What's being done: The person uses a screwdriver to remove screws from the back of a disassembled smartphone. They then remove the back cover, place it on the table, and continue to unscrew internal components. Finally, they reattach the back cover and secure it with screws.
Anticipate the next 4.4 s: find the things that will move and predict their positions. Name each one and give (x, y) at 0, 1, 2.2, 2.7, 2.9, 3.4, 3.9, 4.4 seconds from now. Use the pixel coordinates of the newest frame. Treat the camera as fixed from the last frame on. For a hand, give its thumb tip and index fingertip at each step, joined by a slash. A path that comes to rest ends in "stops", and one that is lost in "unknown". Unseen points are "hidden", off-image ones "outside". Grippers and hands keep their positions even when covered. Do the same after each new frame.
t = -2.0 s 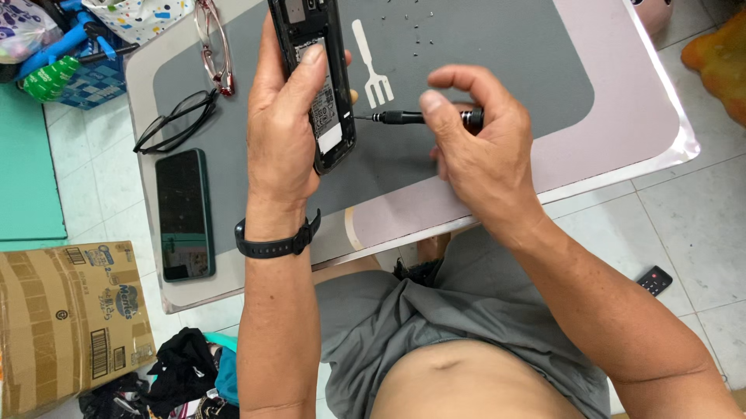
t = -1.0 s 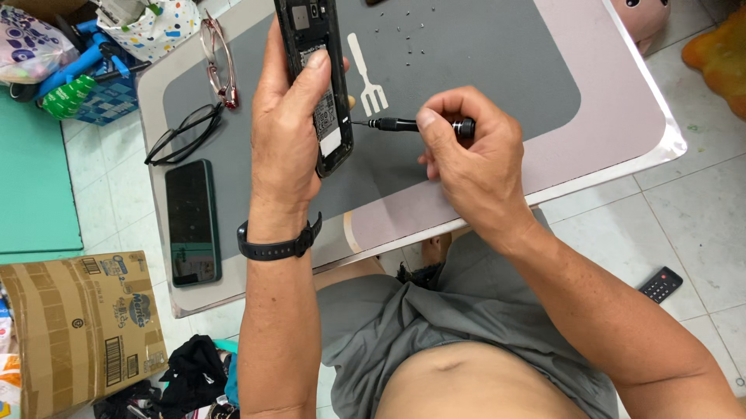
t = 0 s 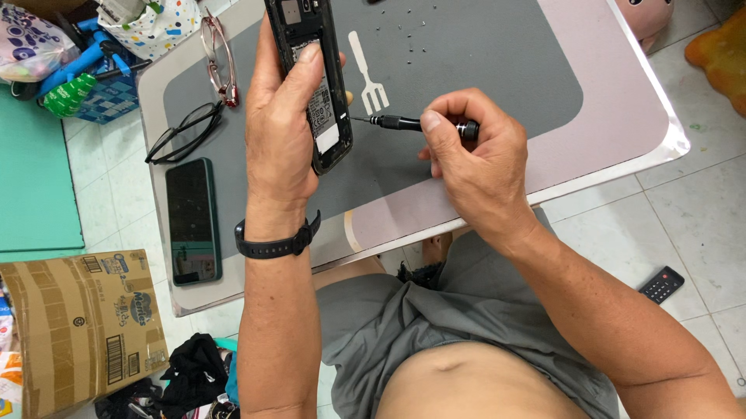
opened black Samsung smartphone: (315, 84) (310, 90) (322, 92) (323, 92) (326, 92) (331, 85) (296, 70) (297, 75)
black precision screwdriver: (416, 125) (418, 125) (421, 126) (422, 125) (424, 124) (429, 123) (380, 81) (362, 87)
large L-shaped black plastic inner cover: (316, 19) (311, 25) (327, 29) (330, 31) (333, 30) (342, 26) (296, 22) (287, 23)
small black plastic speaker cover: (335, 155) (331, 162) (337, 162) (336, 164) (337, 164) (341, 158) (316, 135) (315, 133)
left hand: (312, 53)/(298, 2) (302, 59)/(300, 19) (320, 61)/(321, 18) (326, 66)/(315, 10) (330, 66)/(319, 7) (334, 61)/(327, 11) (277, 40)/(311, 31) (290, 38)/(302, 31)
right hand: (431, 115)/(427, 126) (436, 120)/(433, 88) (427, 130)/(436, 86) (436, 132)/(436, 86) (437, 122)/(436, 93) (406, 125)/(409, 118) (373, 69)/(372, 84) (358, 81)/(360, 81)

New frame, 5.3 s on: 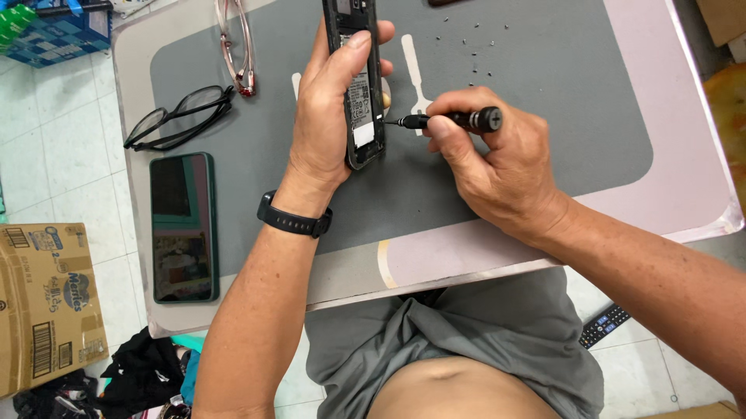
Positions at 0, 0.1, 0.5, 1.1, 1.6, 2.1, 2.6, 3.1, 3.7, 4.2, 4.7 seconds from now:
opened black Samsung smartphone: (358, 81) (358, 82) (358, 82) (356, 81) (356, 81) (356, 82) (356, 82) (355, 82) (368, 104) (367, 147) (365, 152)
black precision screwdriver: (443, 120) (442, 120) (440, 122) (442, 122) (441, 121) (442, 122) (443, 120) (446, 117) (575, 35) (595, 23) (603, 27)
large L-shaped black plastic inner cover: (361, 19) (361, 19) (363, 18) (361, 18) (361, 18) (361, 18) (362, 17) (362, 18) (384, 65) (368, 108) (369, 112)
small black plastic speaker cover: (368, 152) (368, 153) (368, 154) (367, 152) (367, 151) (367, 152) (368, 151) (367, 151) (369, 168) (380, 203) (381, 209)
left hand: (364, 42)/(375, 25) (361, 39)/(375, 27) (362, 41)/(372, 23) (360, 41)/(370, 21) (361, 39)/(372, 22) (362, 40)/(372, 24) (362, 38)/(373, 25) (361, 41)/(372, 22) (330, 78)/(316, 39) (316, 128)/(304, 94) (400, 227)/(364, 140)
right hand: (440, 118)/(433, 116) (440, 118)/(433, 115) (432, 119)/(429, 116) (433, 120)/(430, 116) (433, 117)/(430, 116) (433, 118)/(430, 115) (434, 118)/(431, 115) (441, 114)/(436, 113) (599, 8)/(579, 29) outside/(598, 16) (620, 14)/(606, 25)

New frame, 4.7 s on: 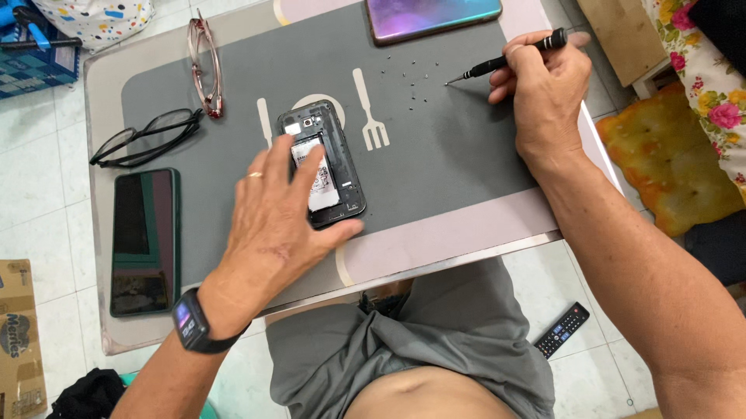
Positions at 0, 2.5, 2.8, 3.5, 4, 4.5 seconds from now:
opened black Samsung smartphone: (324, 163) (324, 163) (324, 163) (328, 145) (277, 99) (234, 82)
black precision screwdriver: (504, 62) (553, 71) (543, 80) (512, 150) (349, 142) (302, 112)
large L-shaped black plastic inner cover: (328, 129) (328, 129) (328, 129) (335, 128) (286, 61) (225, 37)
small black plastic speaker cover: (339, 213) (339, 213) (339, 213) (313, 185) (294, 164) (271, 142)
left hand: (355, 227)/(320, 150) outside (217, 218)/(227, 191) (345, 167)/(287, 96) (269, 77)/(273, 79) (200, 66)/(219, 44)
right hand: (514, 52)/(506, 60) (571, 62)/(576, 63) (565, 70)/(564, 72) (536, 112)/(503, 147) (360, 182)/(349, 161) (321, 120)/(320, 109)

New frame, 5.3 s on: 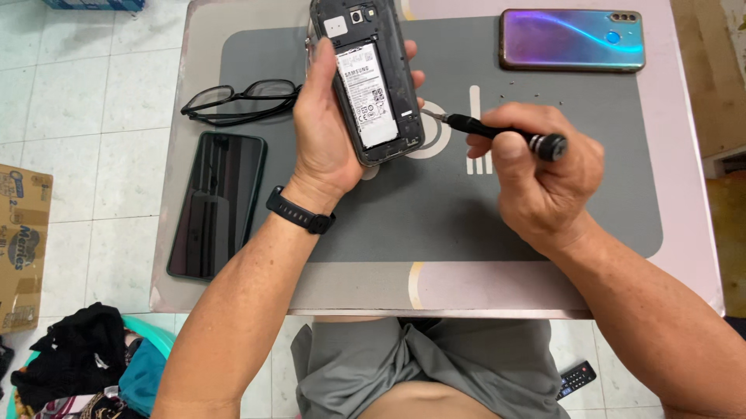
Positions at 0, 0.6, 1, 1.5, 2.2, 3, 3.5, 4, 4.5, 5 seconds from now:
opened black Samsung smartphone: (367, 79) (339, 74) (332, 68) (356, 69) (415, 69) (406, 85) (374, 80) (346, 74) (362, 83) (350, 78)
black precision screwdriver: (490, 130) (382, 172) (381, 186) stops
large L-shaped black plastic inner cover: (373, 30) (347, 22) (341, 18) (365, 23) (424, 44) (542, 30) (451, 33) (443, 51) stops
small black plastic speaker cover: (392, 149) (363, 161) (356, 151) (363, 146) (391, 155) (425, 164) (391, 169) (358, 165) (378, 167) outside
left hand: (324, 43)/(392, 30) (284, 28)/(379, 19) (285, 22)/(373, 14) (311, 27)/(389, 31) (398, 50)/(431, 61) (344, 27)/(427, 57) (312, 21)/(417, 43) (293, 19)/(398, 24) (310, 27)/(403, 34) (290, 22)/(391, 19)
right hand: (508, 129)/(488, 121) (402, 189)/(366, 175) (411, 116)/(403, 101) (396, 120)/(393, 40) (423, 133)/(415, 38) outside/(527, 0) (451, 43)/(459, 66) (477, 91)/(468, 90) (409, 159)/(414, 148) outside

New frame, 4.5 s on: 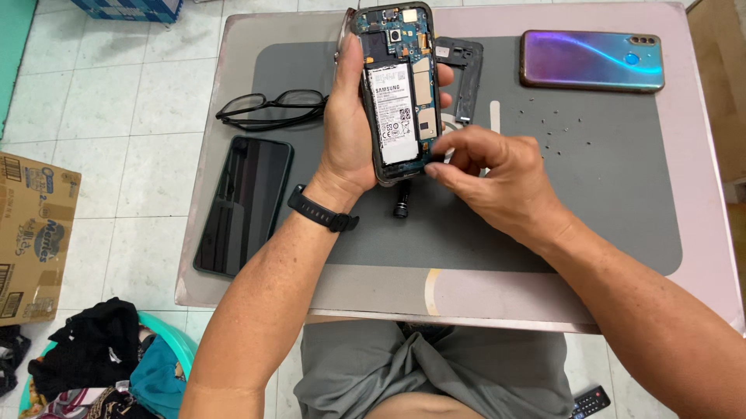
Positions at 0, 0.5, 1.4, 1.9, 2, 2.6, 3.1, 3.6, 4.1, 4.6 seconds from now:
opened black Samsung smartphone: (396, 93) (386, 87) (386, 92) (378, 88) (372, 88) (329, 71) (329, 73) (406, 113) (392, 108) (401, 110)
black precision screwdriver: (403, 197) (403, 197) (403, 197) (403, 197) (366, 189) (407, 110) (458, 103) (541, 92) (468, 188) (487, 234)
small black plastic speaker cover: (410, 170) (628, 21) (468, 152) (481, 158) stops
left hand: (349, 42)/(433, 51) (331, 37)/(424, 37) (331, 36)/(422, 40) (314, 32)/(410, 34) (310, 31)/(405, 31) (243, 19)/(352, 12) (241, 20)/(347, 11) (373, 61)/(429, 76) (354, 58)/(410, 71) (366, 61)/(424, 79)
right hand: (431, 168)/(437, 157) (645, 22)/(639, 20) (498, 136)/(490, 140) (430, 206)/(416, 203) (412, 210)/(394, 205) (395, 145)/(392, 147) (433, 141)/(422, 136) (521, 110)/(561, 61) (459, 201)/(452, 182) (501, 250)/(495, 241)

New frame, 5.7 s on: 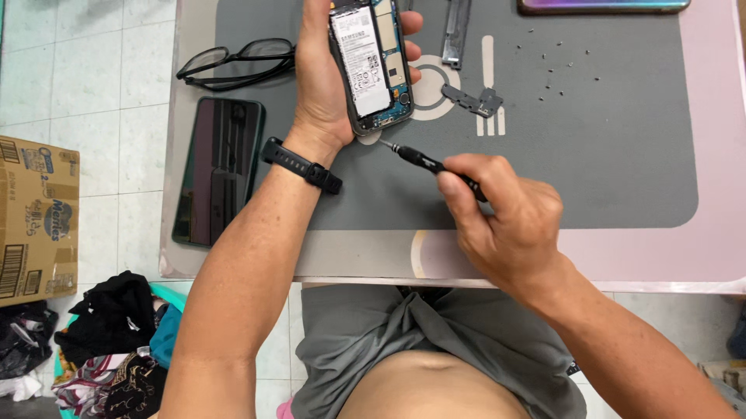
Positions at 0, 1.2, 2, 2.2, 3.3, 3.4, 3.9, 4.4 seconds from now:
black precision screwdriver: (441, 170) (420, 158) (418, 157) (417, 157) (395, 149) (394, 143) (400, 138) (412, 135)
right hand: (449, 176)/(451, 169) (427, 163)/(425, 156) (427, 164)/(425, 155) (426, 165)/(424, 155) (407, 142)/(395, 106) (404, 141)/(397, 122) (400, 135)/(381, 102) (417, 142)/(392, 92)

